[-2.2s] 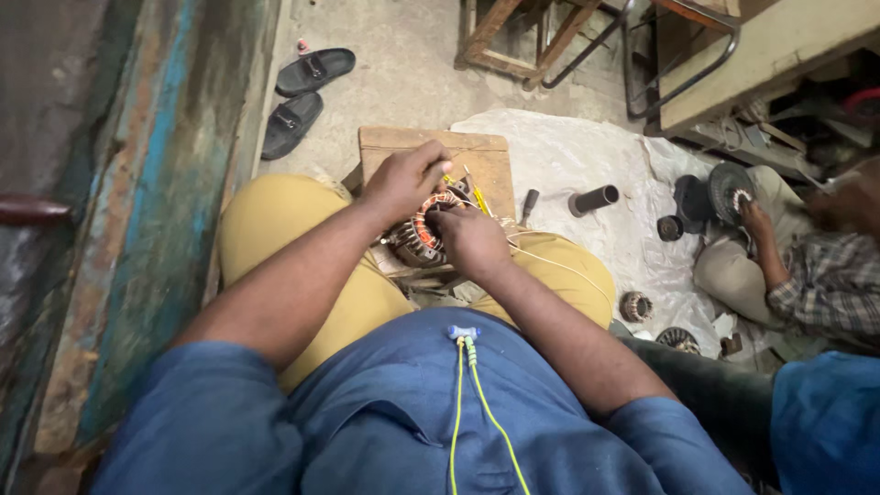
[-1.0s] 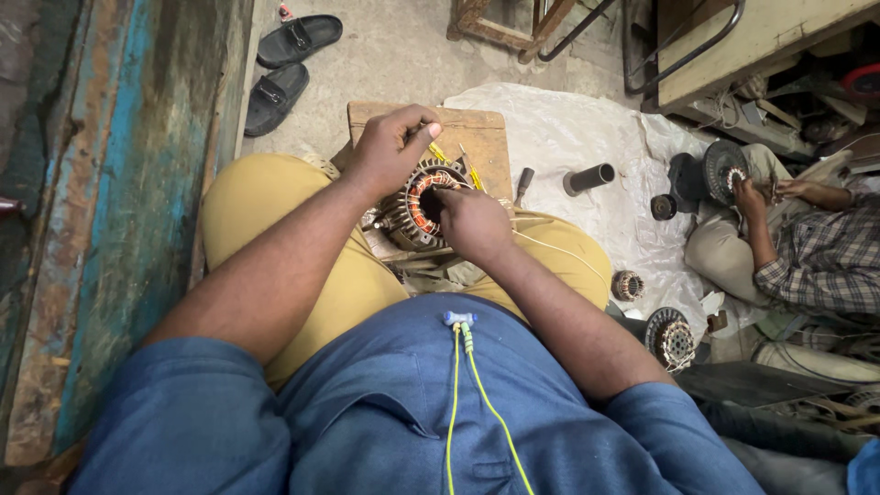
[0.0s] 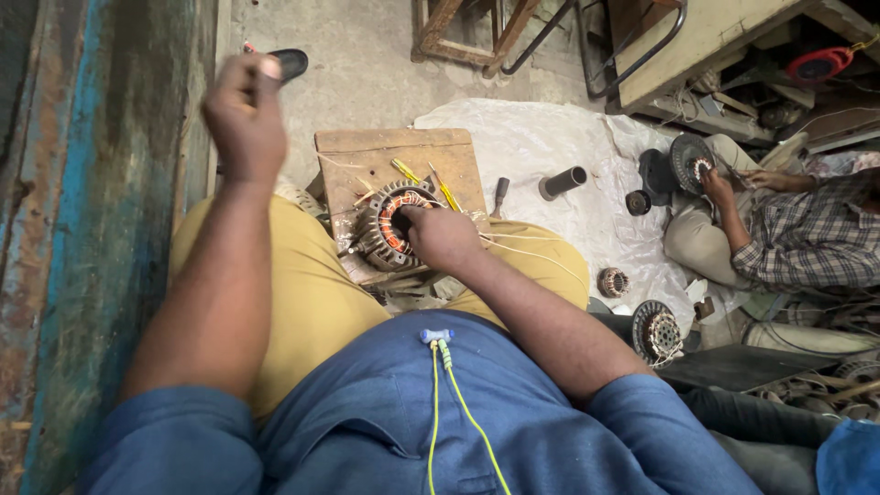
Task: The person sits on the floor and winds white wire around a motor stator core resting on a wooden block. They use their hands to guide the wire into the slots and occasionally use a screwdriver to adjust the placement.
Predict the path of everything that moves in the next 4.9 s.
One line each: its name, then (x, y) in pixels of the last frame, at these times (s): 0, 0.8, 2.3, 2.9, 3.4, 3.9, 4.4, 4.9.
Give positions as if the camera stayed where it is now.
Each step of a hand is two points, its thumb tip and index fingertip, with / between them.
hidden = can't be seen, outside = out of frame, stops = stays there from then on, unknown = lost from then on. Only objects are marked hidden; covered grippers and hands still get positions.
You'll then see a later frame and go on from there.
white binding string: (516, 249) (425, 237) (441, 271) (437, 267) (454, 265) (447, 266) (424, 259) (427, 255)
left hand: (270, 61)/(270, 72) (391, 194)/(393, 168) (382, 186)/(371, 174) (385, 187)/(372, 180) (383, 185)/(372, 178) (380, 186)/(372, 177) (373, 166)/(361, 161) (362, 139)/(351, 136)
right hand: (414, 228)/(404, 212) (440, 282)/(420, 263) (436, 202)/(438, 184) (433, 185)/(442, 184) (409, 170)/(406, 174) (421, 210)/(409, 213) (453, 323)/(441, 311) (519, 373)/(508, 369)

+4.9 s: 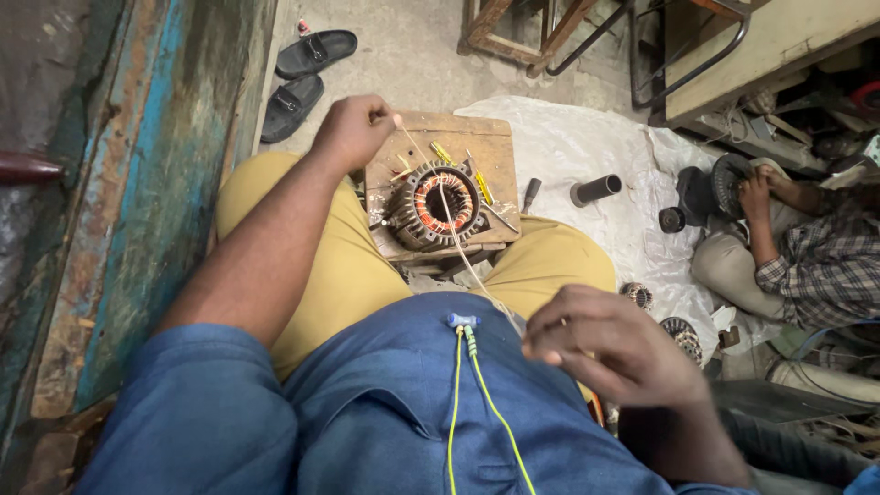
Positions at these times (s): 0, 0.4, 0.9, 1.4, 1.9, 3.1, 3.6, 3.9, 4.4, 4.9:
white binding string: (455, 239) (449, 202) (452, 203) (446, 199) (449, 202) (422, 142) (439, 148) (435, 153) (440, 147) (434, 175)
left hand: (399, 122)/(388, 119) (341, 58)/(301, 12) (393, 128)/(379, 104) (419, 166)/(413, 163) (418, 150)/(411, 144) (406, 95)/(400, 92) (428, 148)/(429, 127) (437, 161)/(429, 153) (425, 165)/(419, 159) (426, 152)/(421, 148)
right hand: (544, 360)/(533, 355) (527, 269)/(519, 258) (479, 226)/(475, 221) (451, 196)/(451, 177) (452, 191)/(453, 174) (424, 166)/(426, 157) (442, 93)/(444, 98) (437, 95)/(435, 96) (472, 133)/(469, 132) (449, 212)/(460, 202)

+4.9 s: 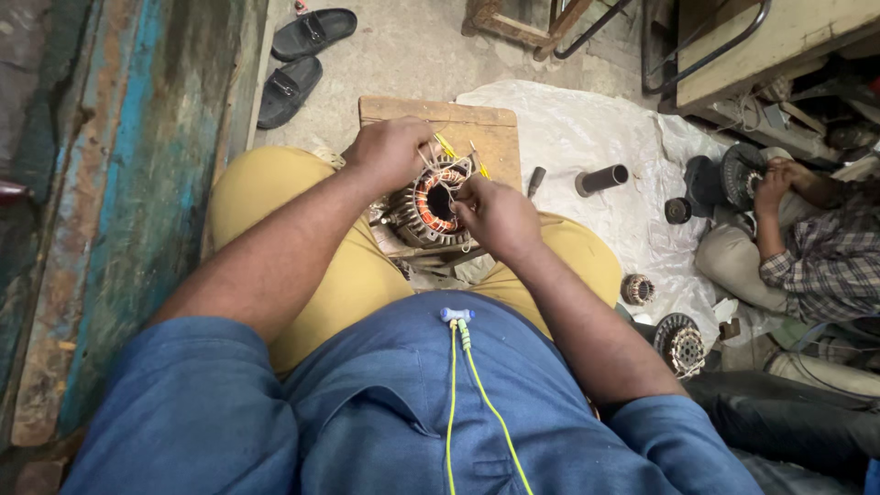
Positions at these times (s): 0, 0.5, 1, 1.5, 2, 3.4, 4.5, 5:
white binding string: (440, 170) (424, 134) (423, 134) (423, 133) (423, 133) (421, 136) (425, 137) (462, 134)
left hand: (433, 146)/(427, 141) (415, 105)/(408, 111) (414, 104)/(406, 112) (416, 107)/(403, 115) (417, 104)/(402, 113) (417, 113)/(406, 116) (421, 115)/(413, 111) (457, 108)/(453, 99)
right hand: (455, 208)/(467, 199) (460, 205)/(449, 190) (456, 207)/(449, 185) (453, 209)/(444, 195) (454, 209)/(444, 195) (446, 205)/(439, 193) (449, 204)/(453, 198) (478, 202)/(474, 190)

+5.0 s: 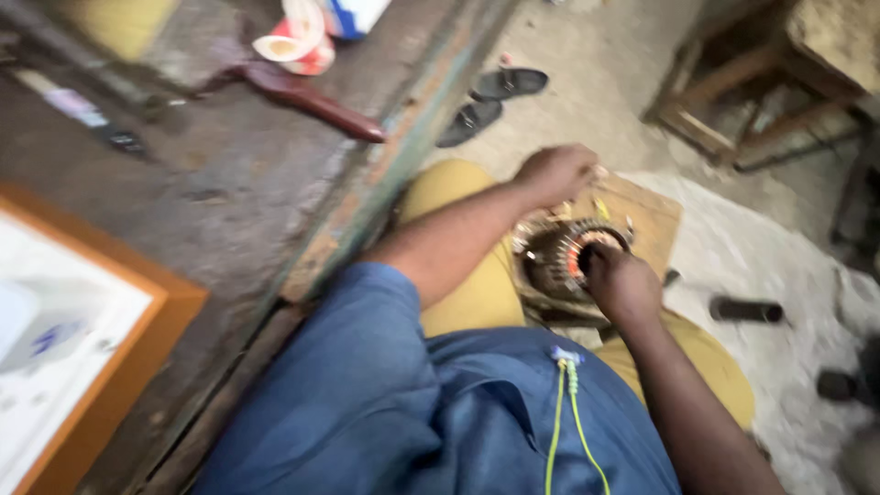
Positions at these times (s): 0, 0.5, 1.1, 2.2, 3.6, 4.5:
white binding string: (597, 195) (611, 197) (597, 184) hidden (535, 207) (531, 192)
left hand: (600, 172)/(597, 165) (616, 174)/(607, 172) (568, 91)/(567, 97) (578, 205)/(584, 196) (515, 194)/(517, 191) (515, 164)/(512, 157)
right hand: (593, 257)/(591, 247) (602, 264)/(602, 250) (605, 261)/(604, 249) (573, 253)/(568, 247) (541, 254)/(540, 250) (539, 258)/(540, 248)

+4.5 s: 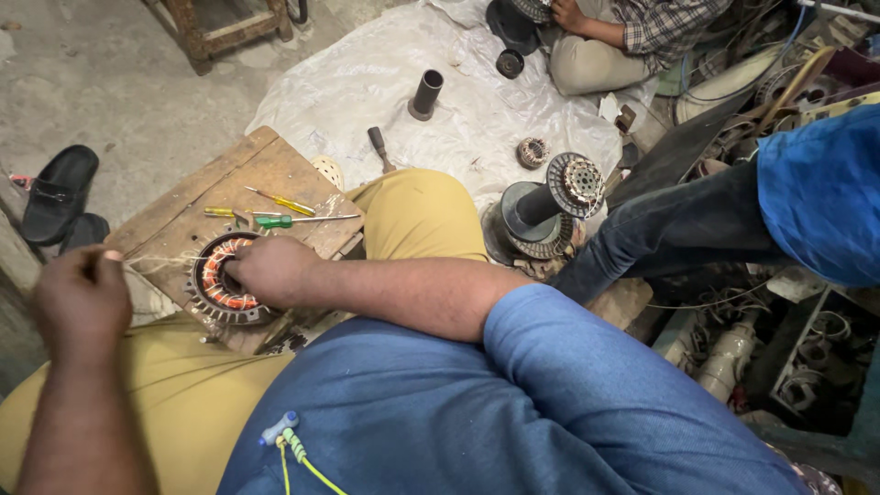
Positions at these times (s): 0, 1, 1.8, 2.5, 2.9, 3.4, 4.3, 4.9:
white binding string: (165, 258) (200, 258) (186, 267) (215, 253) (154, 246) (109, 254) (146, 216) (207, 219)
left hand: (117, 259)/(108, 257) (182, 269)/(185, 248) (162, 255)/(152, 252) (187, 256)/(186, 245) (118, 247)/(115, 242) (19, 249)/(23, 246) (82, 216)/(82, 208) (199, 231)/(174, 222)
right hand: (252, 285)/(245, 275) (252, 283)/(244, 274) (252, 287)/(234, 278) (236, 256)/(222, 241) (238, 256)/(221, 240) (240, 257)/(217, 240) (208, 228)/(234, 239) (233, 208)/(246, 226)

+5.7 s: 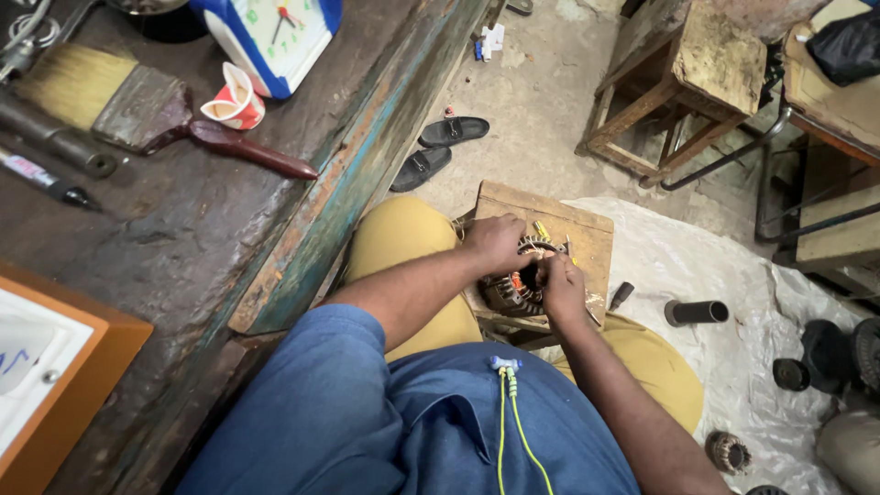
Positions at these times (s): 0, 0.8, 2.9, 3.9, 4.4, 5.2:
white binding string: (542, 246) (537, 248) hidden (685, 408) (691, 416) (537, 307)
left hand: (533, 259)/(516, 232) (535, 254)/(523, 226) (521, 230)/(512, 191) (481, 205)/(482, 177) (489, 215)/(483, 187) (481, 186)/(469, 172)
right hand: (552, 255)/(541, 270) (545, 259)/(534, 273) outside outside outside (793, 487)/(807, 489)

